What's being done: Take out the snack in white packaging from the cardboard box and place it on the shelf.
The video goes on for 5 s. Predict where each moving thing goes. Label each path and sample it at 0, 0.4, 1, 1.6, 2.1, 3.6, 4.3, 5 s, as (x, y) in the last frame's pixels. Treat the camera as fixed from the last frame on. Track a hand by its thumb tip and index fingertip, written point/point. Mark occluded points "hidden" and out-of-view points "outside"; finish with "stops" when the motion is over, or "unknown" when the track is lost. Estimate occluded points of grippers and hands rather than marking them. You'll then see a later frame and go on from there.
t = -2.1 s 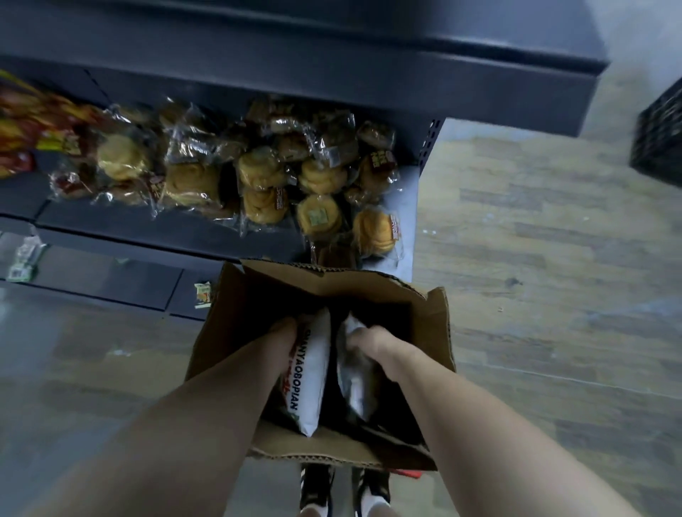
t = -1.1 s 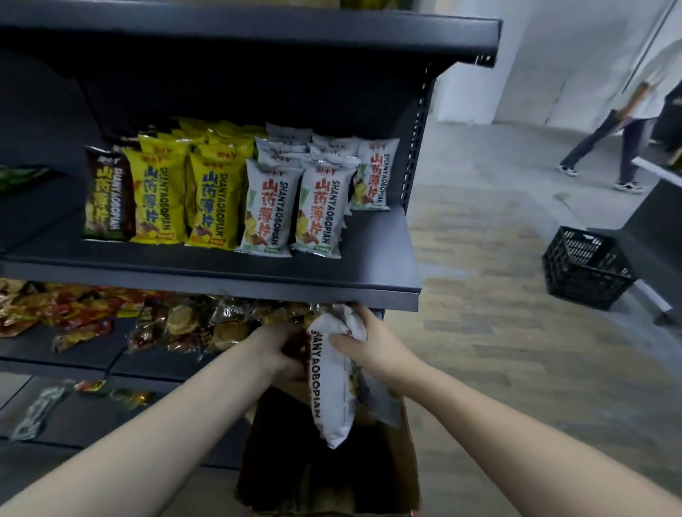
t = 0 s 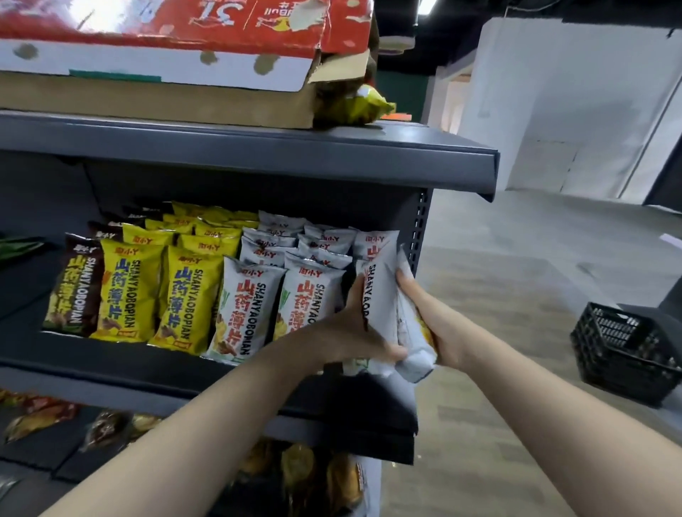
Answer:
white yam chip bag: (378, 309) (381, 276) (374, 271) (377, 265) (376, 244) hidden hidden hidden
white yam chip bag: (413, 320) (419, 283) (410, 292) (416, 292) (381, 296) (367, 278) (371, 277) (370, 285)
left hand: (415, 357)/(375, 266) (388, 307)/(355, 257) (390, 298)/(348, 270) (391, 290)/(380, 251) (380, 311)/(364, 264) (368, 293)/(342, 270) (330, 343)/(326, 312) (261, 357)/(260, 312)
right hand: (394, 267)/(370, 300) (417, 247)/(423, 264) (409, 259)/(409, 266) (417, 259)/(417, 265) (370, 281)/(369, 278) (359, 289)/(363, 258) (343, 290)/(352, 277) (303, 313)/(310, 297)

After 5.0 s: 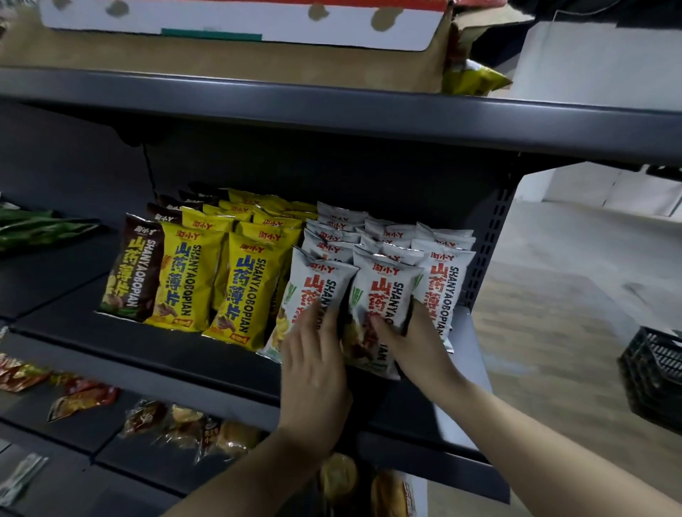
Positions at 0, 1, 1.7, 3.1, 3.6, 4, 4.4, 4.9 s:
white yam chip bag: hidden hidden hidden outside outside outside outside (328, 466)
left hand: (327, 360)/(327, 310) (313, 364)/(293, 330) outside outside outside outside outside (253, 368)/(283, 420)
right hand: (371, 315)/(377, 298) (377, 360)/(387, 343) outside outside outside outside outside (296, 477)/(319, 407)

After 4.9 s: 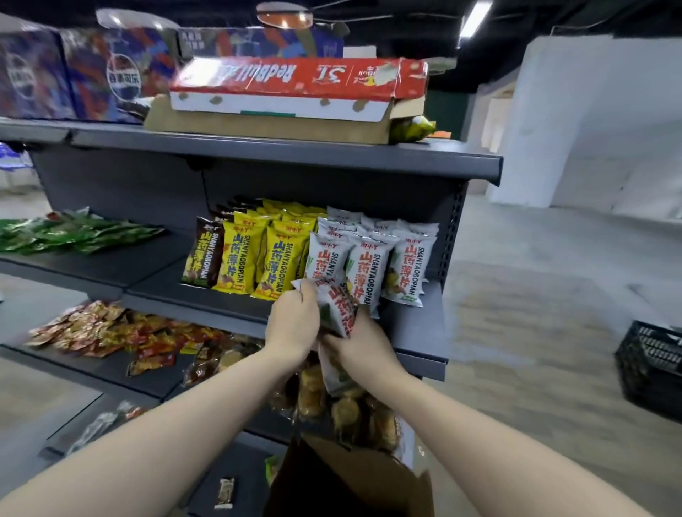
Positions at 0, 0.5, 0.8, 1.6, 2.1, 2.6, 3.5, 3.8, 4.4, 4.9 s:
white yam chip bag: (332, 330) (361, 298) (383, 286) (414, 281) (410, 274) (412, 272) (411, 277) (409, 276) (411, 268) (412, 268)
left hand: (295, 282)/(310, 307) (363, 241)/(361, 246) (373, 244)/(377, 249) (401, 288)/(404, 262) (414, 304)/(390, 263) (414, 307)/(391, 263) (374, 310)/(377, 286) (351, 304)/(349, 266) (347, 298)/(349, 274) (327, 290)/(305, 253)
right hand: (317, 331)/(328, 308) (342, 313)/(345, 303) (367, 312)/(367, 297) (408, 286)/(412, 278) (401, 279)/(411, 281) (424, 245)/(424, 247) (406, 291)/(434, 290) (390, 306)/(412, 299) (376, 288)/(390, 259) (356, 316)/(361, 265)

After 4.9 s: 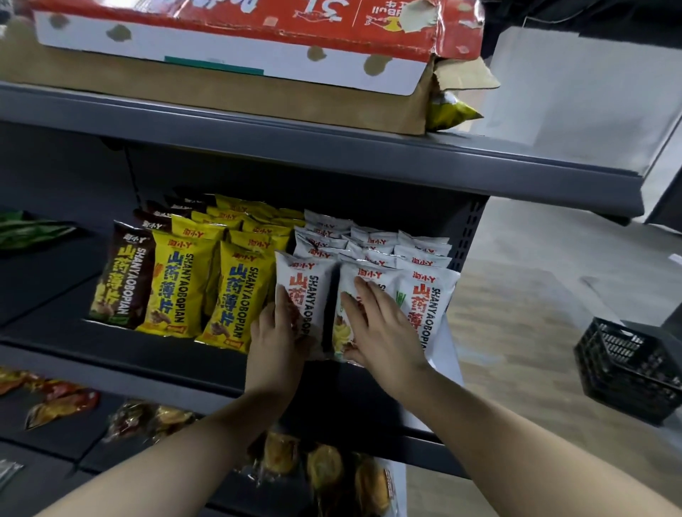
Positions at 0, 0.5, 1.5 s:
left hand: (307, 335)/(276, 283) (315, 340)/(281, 294) (319, 302)/(268, 287)
right hand: (346, 370)/(354, 299) (344, 347)/(366, 296) (406, 340)/(438, 332)

